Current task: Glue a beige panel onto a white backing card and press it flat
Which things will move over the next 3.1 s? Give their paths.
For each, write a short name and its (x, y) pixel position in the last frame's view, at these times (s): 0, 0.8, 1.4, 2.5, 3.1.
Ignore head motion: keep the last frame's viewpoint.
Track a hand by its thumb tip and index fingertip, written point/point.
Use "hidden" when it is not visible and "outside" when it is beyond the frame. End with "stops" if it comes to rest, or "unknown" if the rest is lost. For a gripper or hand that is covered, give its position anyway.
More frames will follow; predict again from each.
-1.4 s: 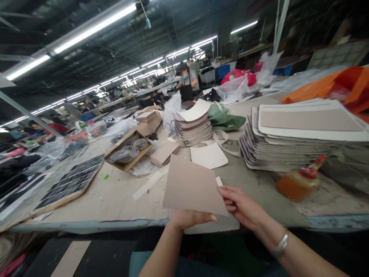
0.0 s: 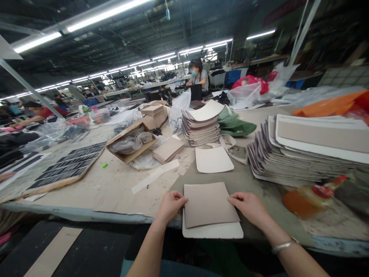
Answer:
right hand: (231, 198)/(230, 204) (230, 201)/(231, 194) (231, 202)/(228, 195) stops

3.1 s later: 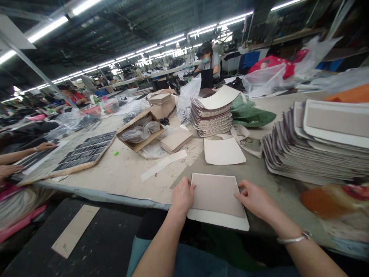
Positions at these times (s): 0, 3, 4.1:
amber glue bottle with red nozzle: (327, 201) hidden (252, 201)
left hand: (192, 186)/(190, 185) (204, 228)/(206, 212) (205, 228)/(206, 211)

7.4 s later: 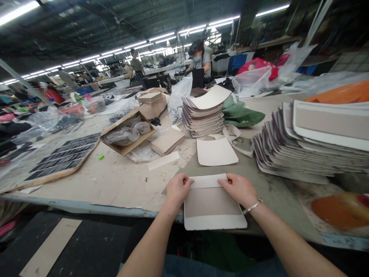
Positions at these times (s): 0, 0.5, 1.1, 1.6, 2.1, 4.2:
left hand: (191, 180)/(189, 183) (188, 180)/(185, 175) (201, 200)/(196, 186) (200, 199)/(197, 189) (191, 188)/(191, 184) (178, 173)/(180, 174)
right hand: (221, 180)/(228, 188) (221, 178)/(229, 177) (210, 201)/(211, 183) (212, 201)/(213, 182) (223, 189)/(225, 174) (235, 145)/(240, 124)

